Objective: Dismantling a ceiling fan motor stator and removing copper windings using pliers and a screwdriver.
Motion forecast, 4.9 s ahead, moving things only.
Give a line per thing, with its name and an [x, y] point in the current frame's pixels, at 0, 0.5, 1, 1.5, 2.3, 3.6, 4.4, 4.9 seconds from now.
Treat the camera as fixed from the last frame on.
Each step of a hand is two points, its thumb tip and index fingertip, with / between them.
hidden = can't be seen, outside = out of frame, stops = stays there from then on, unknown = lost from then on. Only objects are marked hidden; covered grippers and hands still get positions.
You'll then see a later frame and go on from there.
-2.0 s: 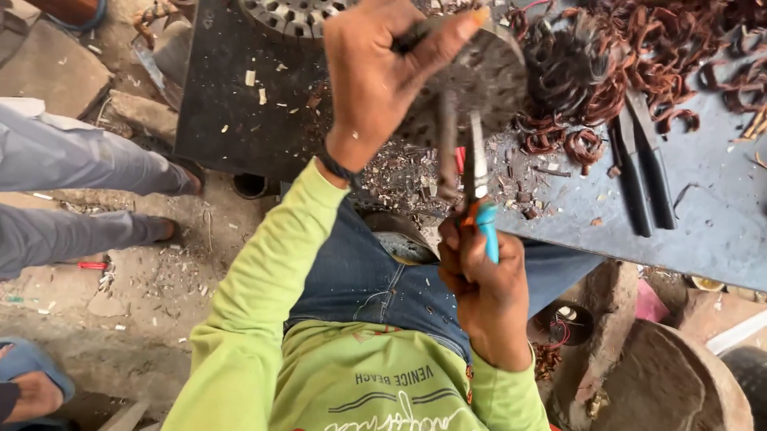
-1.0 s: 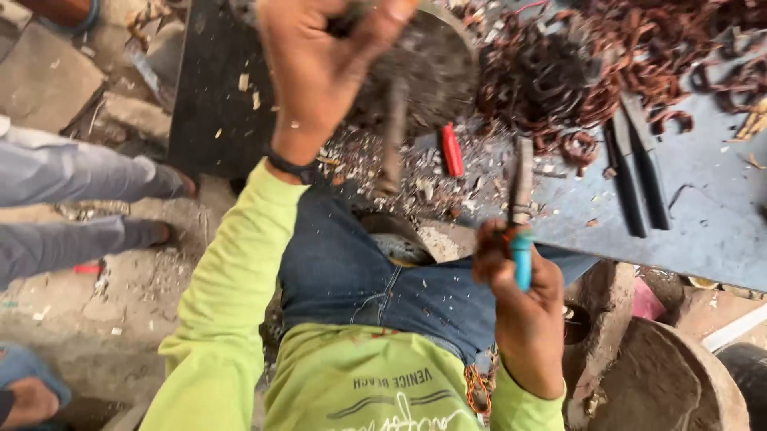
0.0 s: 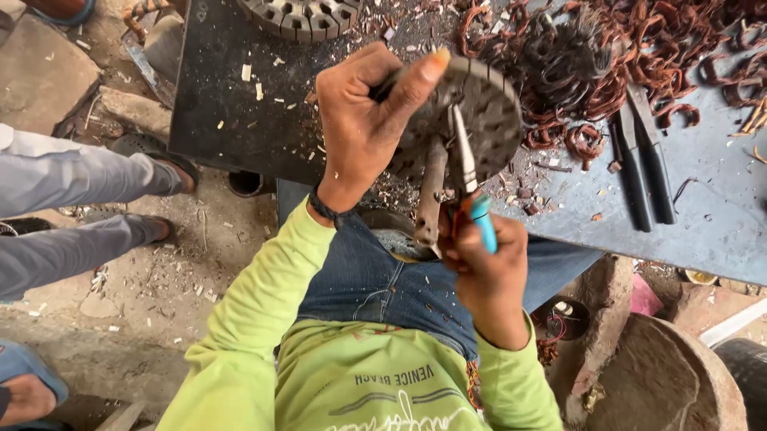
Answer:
dark slotted stator with rusty shaft: [448, 122] [400, 69] [432, 96] [447, 121] [417, 126] [415, 122] [413, 125] [415, 118]
teal and orange needle-nose pliers: [471, 189] [694, 290] [464, 208] [468, 196] [599, 161] [455, 208] [444, 201] [578, 281]
left hand: [433, 65]/[393, 104] [358, 24]/[346, 69] [415, 51]/[376, 87] [449, 92]/[416, 96] [412, 73]/[366, 114] [408, 80]/[378, 102] [411, 87]/[371, 107] [413, 86]/[368, 104]
right hand: [454, 225]/[450, 229] [635, 279]/[611, 272] [439, 240]/[458, 209] [456, 223]/[469, 206] [631, 207]/[557, 198] [434, 241]/[450, 220] [420, 224]/[444, 216] [513, 230]/[492, 232]

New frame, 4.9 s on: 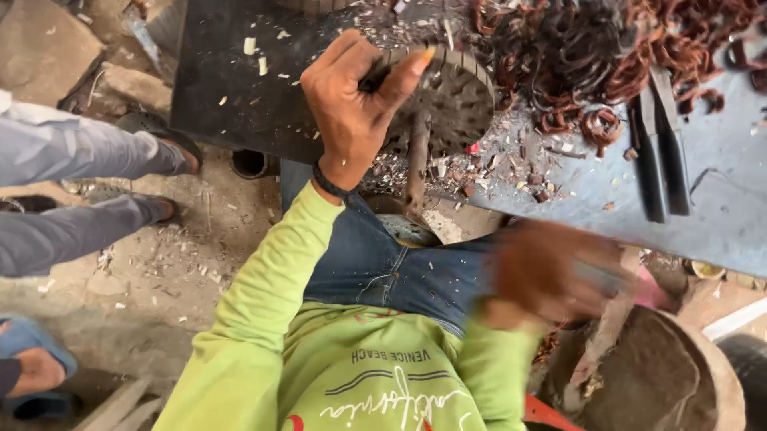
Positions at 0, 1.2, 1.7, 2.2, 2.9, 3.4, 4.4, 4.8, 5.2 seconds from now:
dark slotted stator with rusty shaft: [427, 101] [435, 103] [442, 95] [453, 87] [452, 84] [456, 89] [446, 88] [452, 88] [454, 95]
teal and orange needle-nose pliers: [593, 273] [477, 188] [462, 189] [480, 167] [483, 197] [473, 175] [516, 185] [482, 178] [486, 183]
left hand: [426, 66]/[379, 86] [444, 73]/[402, 79] [443, 64]/[396, 82] [460, 68]/[406, 80] [455, 44]/[406, 62] [458, 55]/[413, 66] [455, 51]/[404, 61] [457, 57]/[409, 63] [462, 61]/[410, 71]
right hand: [526, 219]/[504, 221] [457, 215]/[489, 202] [475, 225]/[452, 231] [490, 196]/[468, 200] [471, 233]/[476, 207] [452, 203]/[464, 208] [506, 214]/[513, 191] [464, 209]/[474, 197] [464, 218]/[486, 200]

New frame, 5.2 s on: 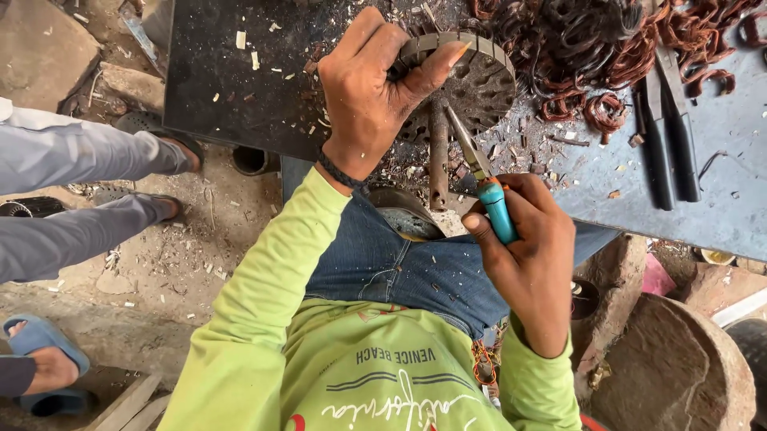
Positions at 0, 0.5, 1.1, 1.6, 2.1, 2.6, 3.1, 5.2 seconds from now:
teal and orange needle-nose pliers: [484, 178] [493, 172] [542, 189] [504, 182] [511, 156] [515, 174] [504, 215] [531, 227]
left hand: [455, 52]/[401, 63] [456, 53]/[410, 55] [461, 42]/[409, 44] [476, 56]/[426, 46] [477, 55]/[431, 45] [485, 56]/[459, 39] [494, 48]/[455, 25] unknown
right hand: [462, 215]/[484, 195] [469, 207]/[495, 202] [535, 224]/[551, 189] [491, 221]/[488, 197] [502, 209]/[514, 202] [517, 214]/[506, 205] [504, 261]/[485, 235] [563, 256]/[550, 280]

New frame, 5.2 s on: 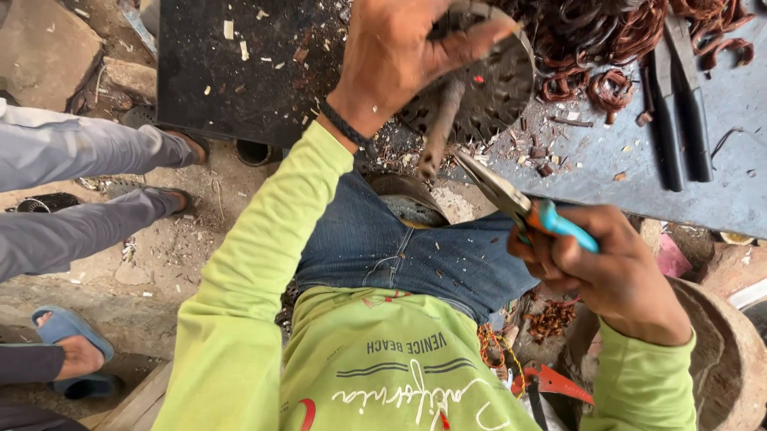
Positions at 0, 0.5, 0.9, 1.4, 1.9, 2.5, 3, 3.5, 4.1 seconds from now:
dark slotted stator with rusty shaft: hidden [456, 62] [439, 53] [440, 57] [390, 64] [382, 51] [398, 56] [408, 57] [406, 53]
teal and orange needle-nose pliers: [530, 212] [703, 153] [733, 86] [687, 58] stops
red-handled screwdriver: [478, 80] [478, 80] [478, 80] [478, 80] [478, 80] [478, 80] [510, 78] [513, 112] [486, 118]
right hand: [564, 240]/[553, 265] [712, 191]/[686, 163] [684, 128]/[684, 117] [525, 120]/[532, 103] [464, 81]/[475, 68] [411, 125]/[444, 22] [516, 92]/[513, 65] [520, 121]/[528, 119] [495, 121]/[501, 117]

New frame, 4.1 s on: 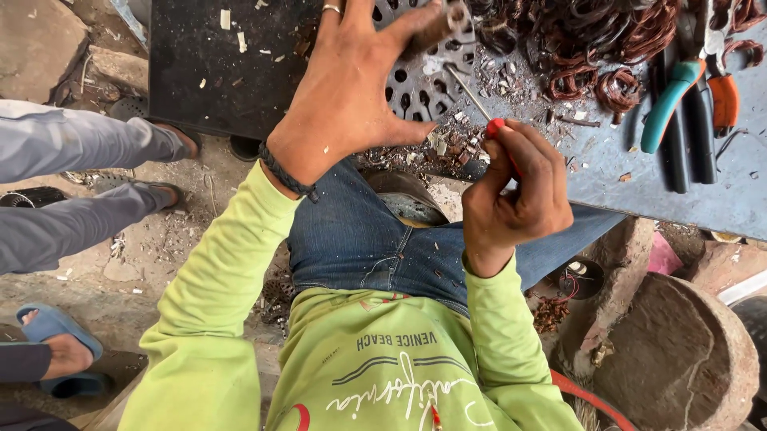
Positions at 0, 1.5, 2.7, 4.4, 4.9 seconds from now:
dark slotted stator with rusty shaft: [413, 55] [431, 67] hidden [406, 14] outside
red-handled screwdriver: [495, 127] [499, 151] [545, 139] [531, 147] [529, 150]
left hand: [424, 122]/[433, 4] [417, 133]/outside unknown
right hand: [504, 130]/[511, 127] [517, 158]/[561, 155] [535, 139]/[565, 149] [534, 144]/[560, 145] [520, 150]/[543, 152]

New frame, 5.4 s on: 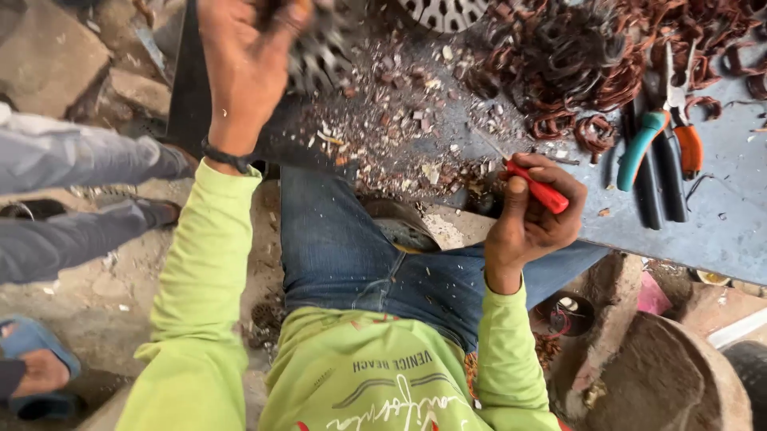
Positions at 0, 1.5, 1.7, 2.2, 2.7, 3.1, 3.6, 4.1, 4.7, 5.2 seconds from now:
silver slotted stator with shaft and bearing: [309, 34] [450, 104] [449, 103] [447, 102] [448, 106] [451, 100] [446, 110] stops
red-handled screwdriver: [516, 169] [500, 193] [495, 193] [494, 194] [490, 190] [511, 202] [516, 201] stops
left hand: [315, 15]/[308, 6] [436, 177]/[464, 70] [445, 180]/[462, 73] [448, 172]/[464, 70] [445, 183]/[464, 74] [429, 182]/[444, 67] [442, 185]/[475, 72] [444, 187]/[478, 75] stops
right hand: [518, 173]/[540, 175] [500, 200]/[546, 211] [496, 202]/[540, 215] [496, 205]/[540, 221] [484, 190]/[516, 199] [511, 207]/[564, 213] [515, 208]/[562, 221] [521, 197]/[561, 214] stops

